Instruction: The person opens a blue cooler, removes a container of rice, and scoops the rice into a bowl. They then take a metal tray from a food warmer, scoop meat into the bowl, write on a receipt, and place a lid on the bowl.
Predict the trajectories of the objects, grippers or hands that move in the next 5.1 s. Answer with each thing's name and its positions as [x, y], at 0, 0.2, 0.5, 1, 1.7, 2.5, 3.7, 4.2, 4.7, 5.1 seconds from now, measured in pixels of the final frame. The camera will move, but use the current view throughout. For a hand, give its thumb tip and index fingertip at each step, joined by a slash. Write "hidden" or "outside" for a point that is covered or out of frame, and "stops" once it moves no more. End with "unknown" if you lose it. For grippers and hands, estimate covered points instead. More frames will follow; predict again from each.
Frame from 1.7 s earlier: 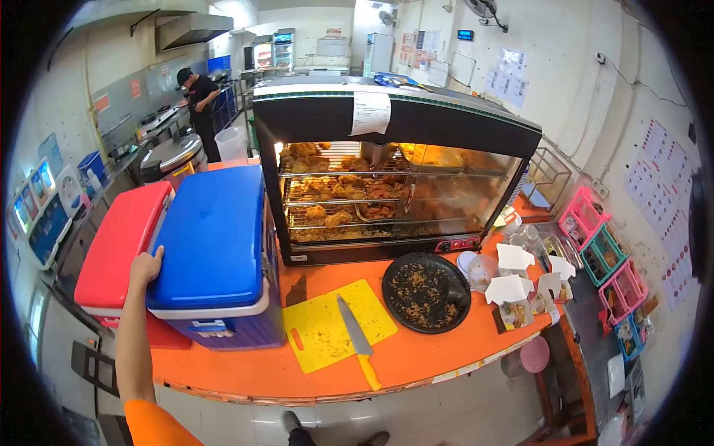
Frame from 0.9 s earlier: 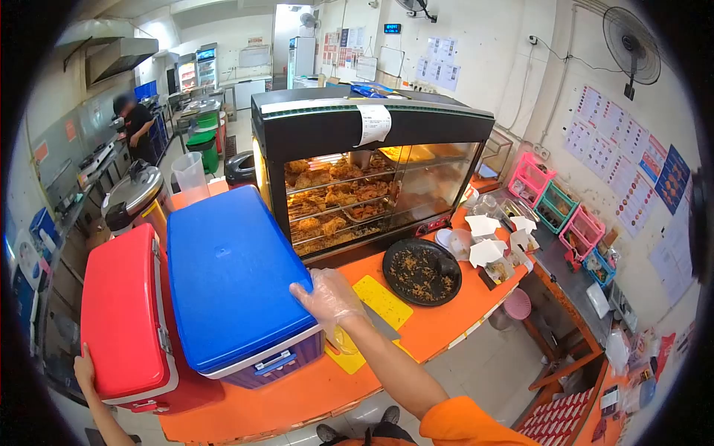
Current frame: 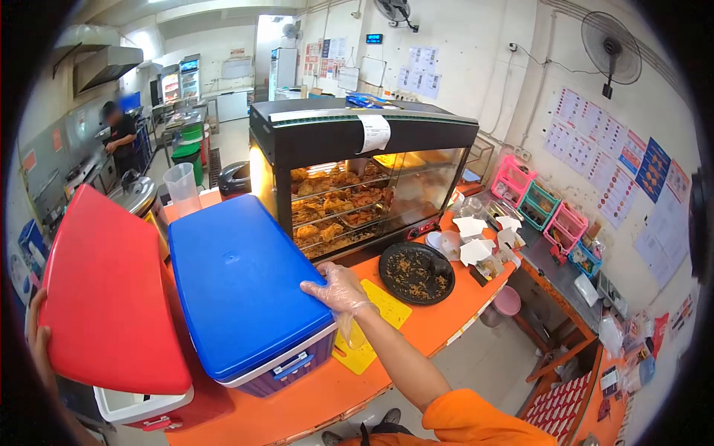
red cooler lid: [109, 295] [112, 298] [116, 316] [129, 319] stops
blue cooler lid: [245, 284] [245, 284] [245, 284] [245, 284] [245, 284] [245, 284] [245, 284] [245, 284] [238, 278] [226, 269]
left hand: [45, 327]/[38, 294] [47, 343]/[42, 314] [60, 353]/[59, 350] [98, 344]/[84, 347] stops

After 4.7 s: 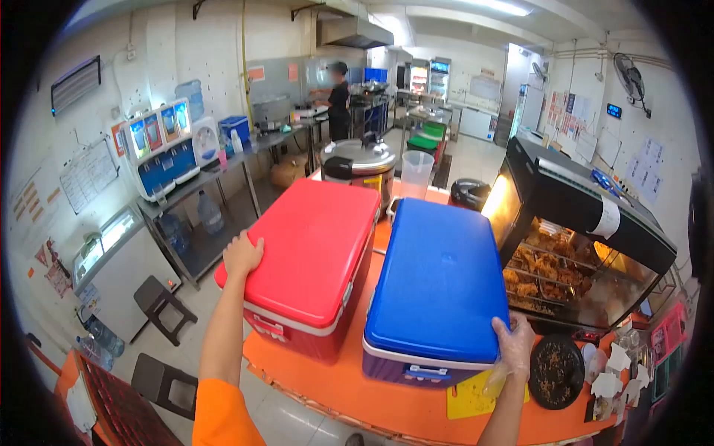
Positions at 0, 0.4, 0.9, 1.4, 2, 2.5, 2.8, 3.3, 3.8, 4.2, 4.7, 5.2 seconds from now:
blue cooler lid: [441, 277] [451, 265] [396, 258] [414, 242] [395, 235] [447, 280] stops
paper bowl: hidden hidden hidden hidden hidden hidden hidden [651, 273] [651, 273] [651, 273] [653, 269] [662, 258]
left hand: [261, 242]/[244, 234] [261, 240]/[243, 233] [262, 238]/[246, 231] [261, 238]/[244, 231] [258, 237]/[245, 228] [250, 232]/[245, 224] [395, 378]/[397, 381] unknown
right hand: [494, 325]/[508, 320] [517, 268]/[520, 244] [435, 210]/[441, 199] [439, 202]/[443, 189] [468, 214]/[465, 202] [555, 297]/[543, 293] [564, 419]/[564, 409] unknown

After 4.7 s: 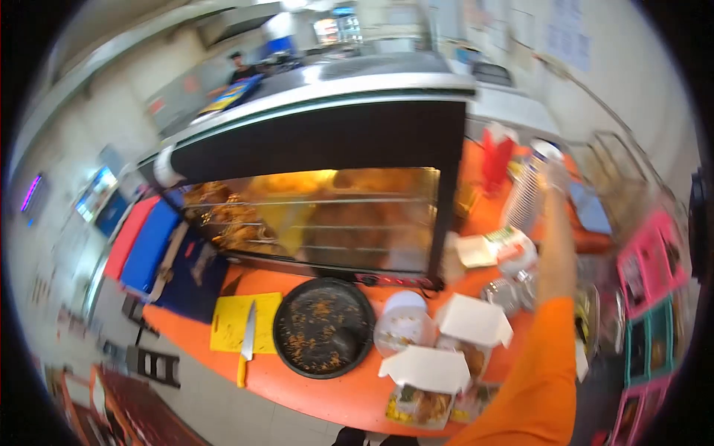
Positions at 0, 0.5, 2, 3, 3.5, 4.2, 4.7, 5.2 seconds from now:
paper bowl: [546, 154] [556, 128] hidden hidden [128, 331] [125, 310] [146, 231] hidden
left hand: outside/[301, 444] outside unknown
right hand: [543, 165]/[548, 162] [564, 143]/[570, 134] unknown

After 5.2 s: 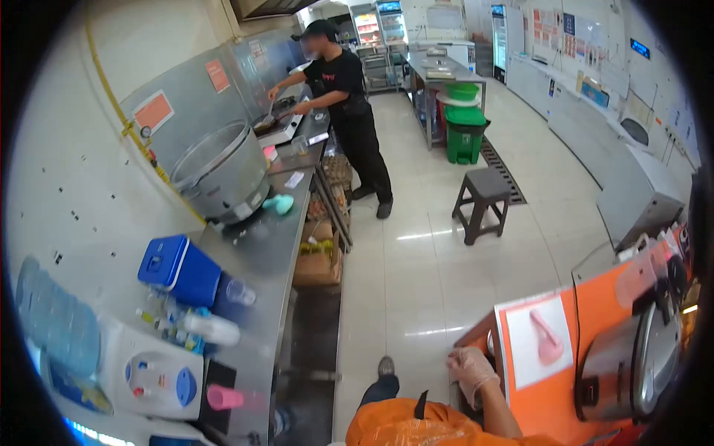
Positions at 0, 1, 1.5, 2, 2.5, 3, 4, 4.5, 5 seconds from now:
paper bowl: hidden hidden [576, 164] [617, 187] [647, 208] [656, 213] [673, 230] stops
black lid of maroon rice cooker: [677, 276] [677, 276] [677, 276] [677, 273] [683, 301] [677, 271] stops
left hand: outside [465, 221]/[455, 225] [576, 156]/[572, 156] [582, 186]/[579, 187] [650, 205]/[648, 208] [658, 209]/[656, 213] unknown
right hand: [450, 361]/[451, 358] [567, 194]/[566, 198] [645, 206]/[645, 209] [686, 244]/[684, 259] unknown

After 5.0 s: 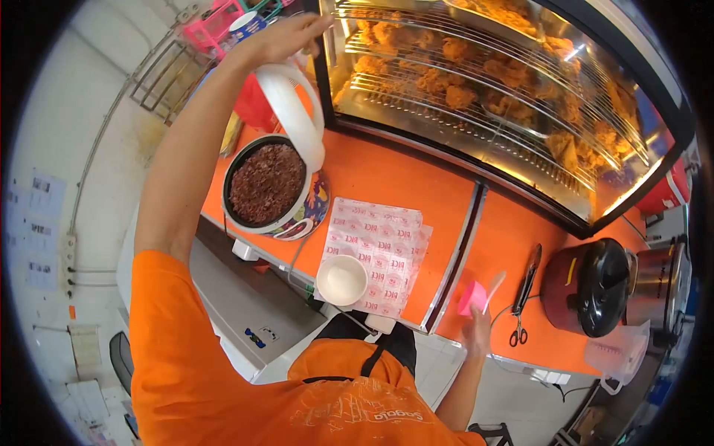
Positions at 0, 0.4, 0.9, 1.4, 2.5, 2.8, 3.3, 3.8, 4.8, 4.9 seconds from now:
white rice paddle: [494, 289] [358, 268] [251, 164] [259, 162] [268, 175] [252, 170] [254, 174] [389, 251] [403, 257] [394, 252]
pink rice mould cup: [473, 298] [337, 311] [229, 333] [240, 251] [253, 178] [235, 176] [232, 175] [325, 272] [356, 236] [363, 228]
left hand: [329, 21]/[321, 26] [277, 302]/[288, 255] [212, 332]/[226, 310] [221, 238]/[231, 230] [235, 150]/[254, 161] [213, 155]/[239, 158] [204, 165]/[229, 156] [329, 284]/[323, 255] [342, 229]/[345, 219] [348, 218]/[348, 210]
right hand: [469, 306]/[474, 299] [315, 332]/[321, 285] [244, 163]/[249, 156] [251, 159]/[249, 149] [256, 197]/[261, 183] [231, 180]/[236, 165] [231, 179]/[237, 169] [369, 273]/[374, 261] [390, 260]/[399, 263] [360, 221]/[383, 213]

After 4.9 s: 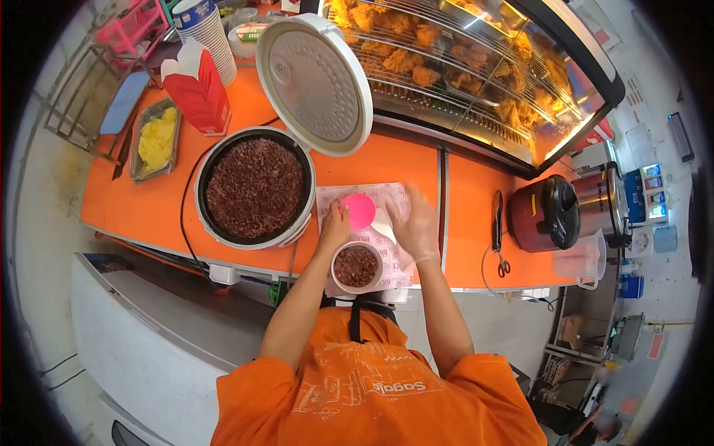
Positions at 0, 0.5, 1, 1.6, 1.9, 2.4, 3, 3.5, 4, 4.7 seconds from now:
paper bowl: [356, 266] [355, 267] [444, 329] [535, 381] [555, 371] [582, 356] [616, 277] [613, 219] [600, 146] [564, 70]
left hand: [346, 204]/[337, 196] [337, 271]/[336, 253] [429, 331]/[442, 299] [485, 341]/[481, 338] [535, 329]/[531, 327] [589, 314]/[589, 313] [617, 267]/[615, 265] [582, 235]/[579, 238] [577, 181]/[576, 183] [560, 81]/[557, 81]
right hand: [392, 199]/[407, 188] [391, 196]/[382, 189] [462, 331]/[457, 311] [542, 389]/[541, 382] [560, 377]/[557, 373] [585, 360]/[583, 359] [620, 280]/[618, 277] [618, 219]/[615, 218] [604, 142]/[600, 142] [566, 65]/[561, 65]

